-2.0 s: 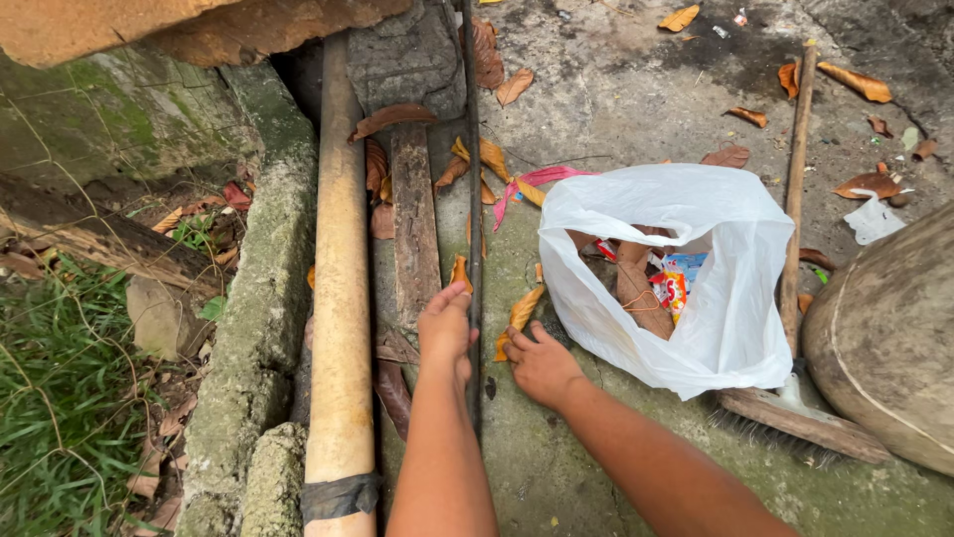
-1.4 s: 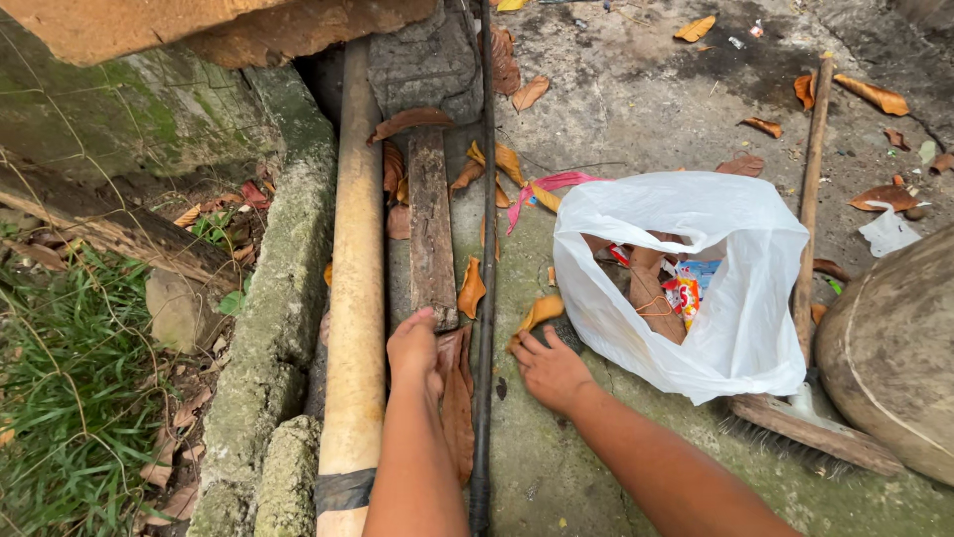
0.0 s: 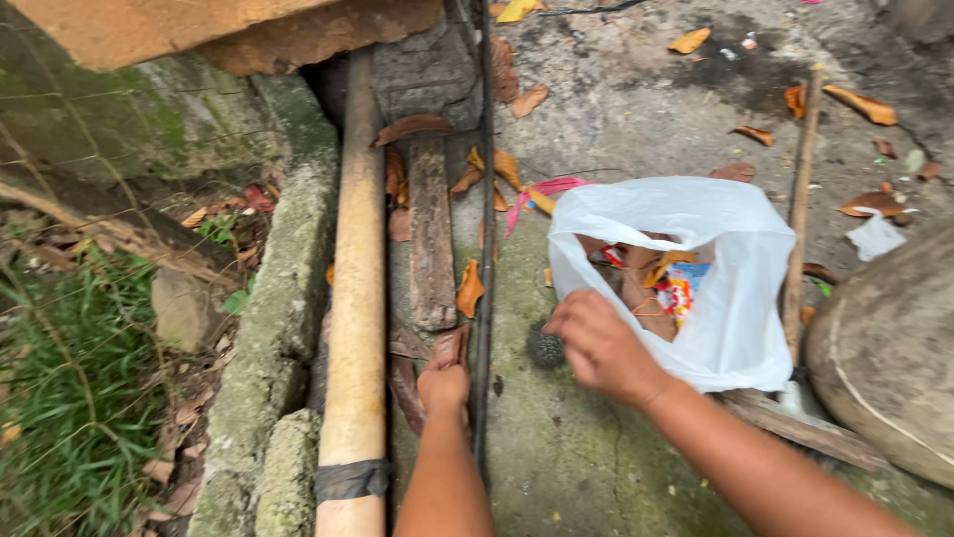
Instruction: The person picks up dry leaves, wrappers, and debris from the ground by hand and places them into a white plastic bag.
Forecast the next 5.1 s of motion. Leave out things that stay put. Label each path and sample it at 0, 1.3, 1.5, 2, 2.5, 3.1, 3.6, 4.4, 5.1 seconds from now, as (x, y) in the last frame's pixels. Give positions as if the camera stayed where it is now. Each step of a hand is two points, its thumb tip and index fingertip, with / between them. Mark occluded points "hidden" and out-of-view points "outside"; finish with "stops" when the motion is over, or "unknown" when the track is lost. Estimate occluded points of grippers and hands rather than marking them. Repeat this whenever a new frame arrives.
small brown leaf: hidden (456, 359) (457, 355) (518, 326) (647, 265) (648, 261) (648, 261) (648, 261) hidden
large orange-brown leaf: (464, 405) (464, 405) (464, 405) (463, 404) (462, 403) (492, 332) (694, 323) (711, 272) (711, 272)
left hand: (458, 364)/(453, 358) (481, 389)/(472, 376) (460, 379)/(460, 378) (505, 369)/(499, 363) (473, 369)/(470, 365) (472, 288)/(467, 285) (655, 295)/(652, 282) (656, 265)/(627, 212) (760, 220)/(760, 224)
right hand: (573, 342)/(553, 330) (514, 381)/(509, 350) (513, 380)/(513, 354) (506, 345)/(513, 334) (666, 283)/(666, 262) (687, 311)/(680, 291) (700, 317)/(693, 303) (711, 290)/(712, 268) (770, 306)/(777, 298)

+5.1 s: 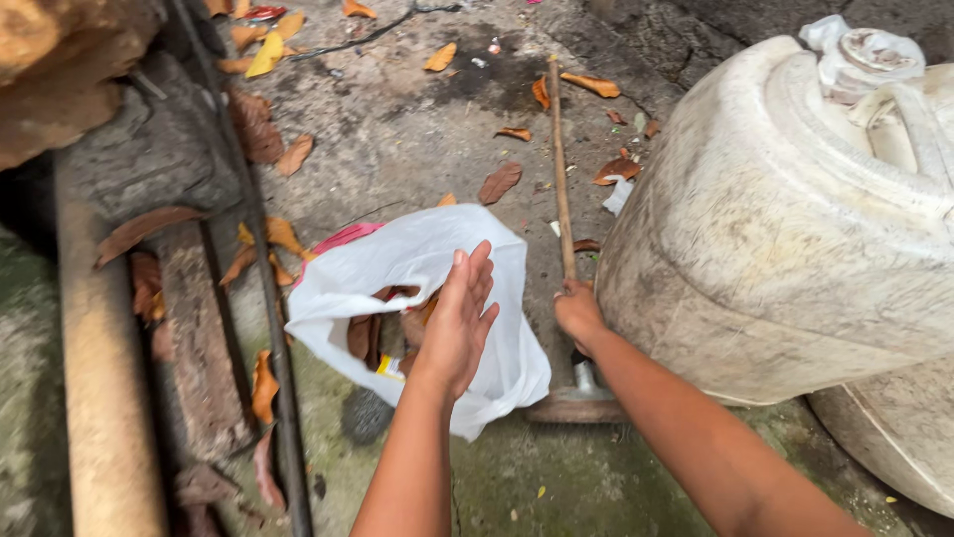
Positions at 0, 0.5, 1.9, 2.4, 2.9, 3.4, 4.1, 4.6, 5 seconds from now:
wooden-handled scrub broom: (566, 246) (559, 252) (712, 187) outside outside outside outside outside outside
left hand: (455, 258)/(484, 247) (474, 263)/(500, 254) (649, 271)/(647, 235) (822, 346)/(815, 297) (847, 353)/(821, 252) (879, 371)/(851, 270) (853, 355)/(827, 263) (846, 359)/(820, 269) (845, 361)/(817, 266)
right hand: (556, 294)/(564, 283) (551, 314)/(567, 295) (598, 325)/(607, 305) (751, 405)/(783, 384) (888, 405)/(932, 399) (858, 386)/(890, 392) (857, 388)/(891, 394) (883, 386)/(916, 398) (906, 381)/outside

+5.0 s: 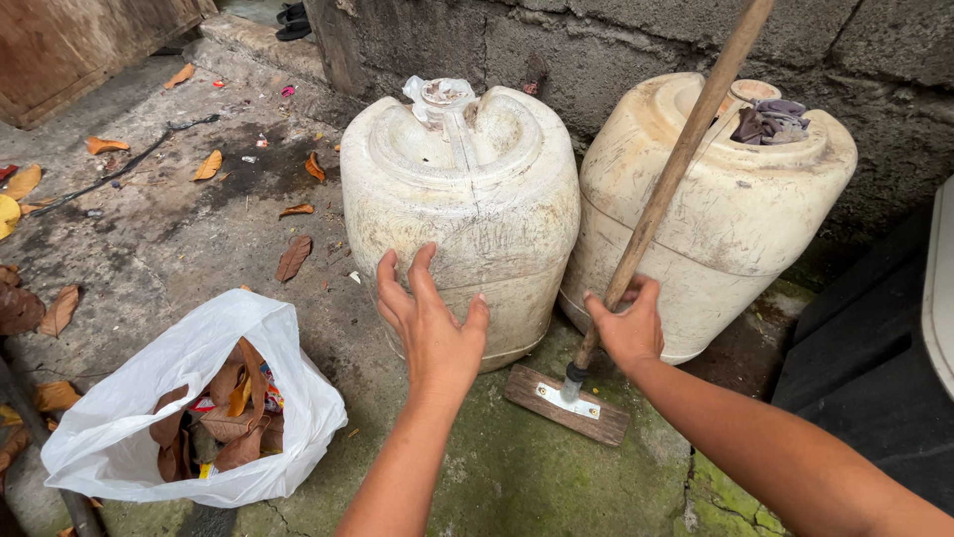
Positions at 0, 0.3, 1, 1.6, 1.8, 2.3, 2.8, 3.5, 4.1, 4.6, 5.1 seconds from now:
white plastic bag: (197, 403) (197, 403) (197, 403) (197, 403) (208, 407) (266, 380) (218, 303) (300, 320) stops
left hand: (480, 305)/(429, 249) (472, 299)/(417, 245) (329, 285)/(244, 253) (139, 385)/(102, 394) (199, 394)/(161, 404) (242, 452)/(188, 438) (185, 353)/(114, 340) (75, 458)/(65, 450) (228, 458)/(211, 448) (180, 414)/(149, 426) (234, 438)/(215, 431)
right hand: (589, 299)/(632, 285) (608, 255)/(658, 232) (407, 310)/(414, 277) (315, 391)/(311, 377) (297, 412)/(303, 401) (330, 326)/(379, 280) (304, 233)/(300, 228) (250, 313)/(239, 308) (239, 334)/(227, 323) (262, 295)/(257, 287) (277, 315)/(270, 306)

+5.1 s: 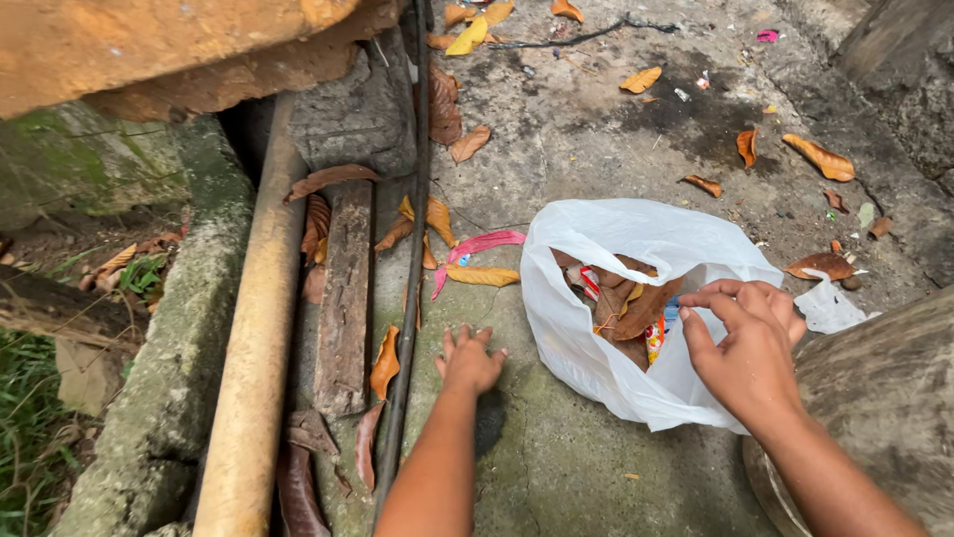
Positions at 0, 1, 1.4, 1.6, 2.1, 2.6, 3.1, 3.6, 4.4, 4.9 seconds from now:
bright orange leaf: (386, 362) (386, 362) (386, 362) (386, 362) (386, 362) (386, 362) (393, 360) (574, 300) (645, 354) (645, 354)
left hand: (505, 354)/(489, 330) (500, 330)/(497, 292) (591, 277)/(573, 206) (657, 380)/(665, 341) (406, 306)/(400, 292) (431, 390)/(397, 374) (434, 378)/(405, 376) (523, 264)/(527, 291) (443, 352)/(433, 358) (415, 412)/(394, 409)
right hand: (685, 320)/(681, 303) (676, 317)/(678, 296) (694, 309)/(694, 289) (698, 311)/(696, 288) (636, 337)/(628, 320) (554, 361)/(549, 345) (632, 337)/(630, 317) (667, 327)/(665, 312) (662, 334)/(658, 315) (593, 352)/(588, 331)

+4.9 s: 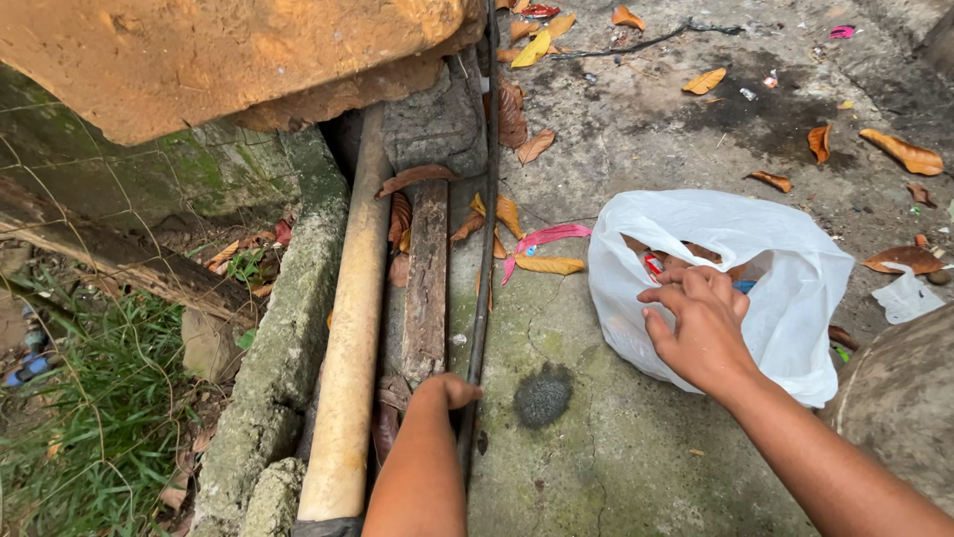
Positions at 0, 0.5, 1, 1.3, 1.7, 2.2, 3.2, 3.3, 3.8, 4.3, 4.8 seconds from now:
narrow pinkish-brown leaf: hidden (613, 300) (697, 328) (697, 328) (697, 328) (697, 328) (697, 328) (697, 328) (697, 328) hidden hidden
long dark brown leaf: (385, 433) (385, 433) (385, 433) (385, 433) (385, 433) (406, 423) (609, 330) (660, 331) (739, 318) stops
left hand: (481, 392)/(461, 390) (636, 276)/(622, 298) (646, 254)/(651, 256) (448, 295)/(449, 299) (410, 377)/(401, 387) (435, 375)/(421, 383) (598, 246)/(607, 280) (644, 256)/(652, 295) (609, 240)/(616, 236) (437, 336)/(437, 343) (466, 402)/(445, 381)
right hand: (648, 320)/(643, 303) (743, 304)/(726, 287) (757, 309)/(739, 288) (633, 326)/(622, 316) (532, 356)/(524, 346) (561, 335)/(556, 325) (757, 268)/(750, 253) (768, 263)/(761, 246) (741, 290)/(735, 276) (663, 316)/(654, 307) (632, 325)/(624, 315)

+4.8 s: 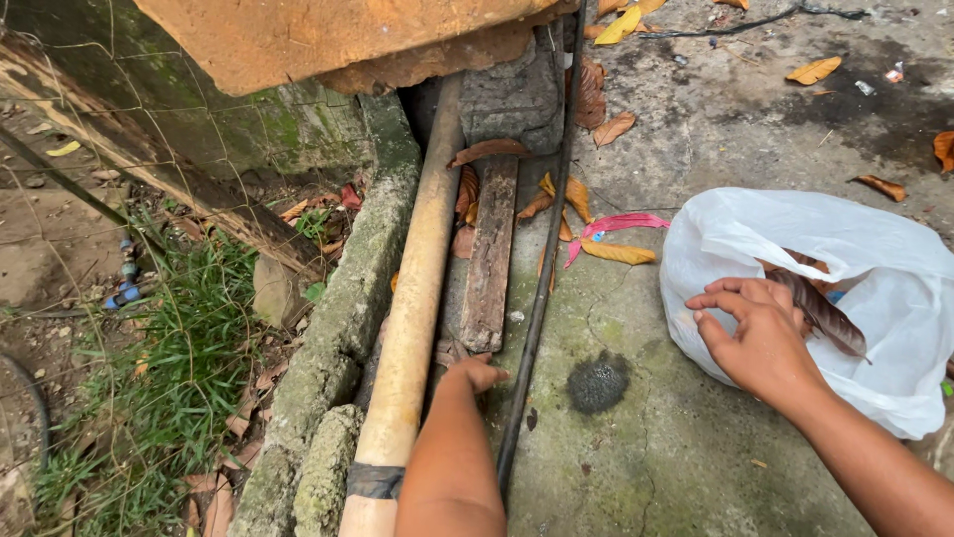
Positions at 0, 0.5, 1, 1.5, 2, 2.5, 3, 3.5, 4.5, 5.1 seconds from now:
ragged grey-brown leaf: (450, 352) (443, 352) (651, 236) (860, 294) (814, 312) (814, 312) (814, 312) (814, 312) hidden hidden
thin looped black wire: hidden hidden hidden (863, 246) (834, 246) stops
clump of brown leaf debris: hidden hidden hidden hidden hidden hidden hidden (470, 366) (784, 310) (799, 311)
left hand: (507, 379)/(487, 356) (498, 351)/(487, 356) (614, 217)/(614, 240) (808, 302)/(785, 309) (765, 362)/(769, 350) (574, 322)/(559, 326) (490, 399)/(469, 397) (482, 363)/(459, 374) (762, 320)/(755, 310) (729, 332)/(772, 311)
right hand: (702, 323)/(692, 312) (722, 317)/(714, 305) (786, 289)/(782, 278) outside/(950, 256) (872, 332)/(873, 317) (762, 319)/(754, 309) (640, 340)/(634, 329) (679, 333)/(670, 323) (815, 307)/(812, 297) (836, 309)/(838, 305)

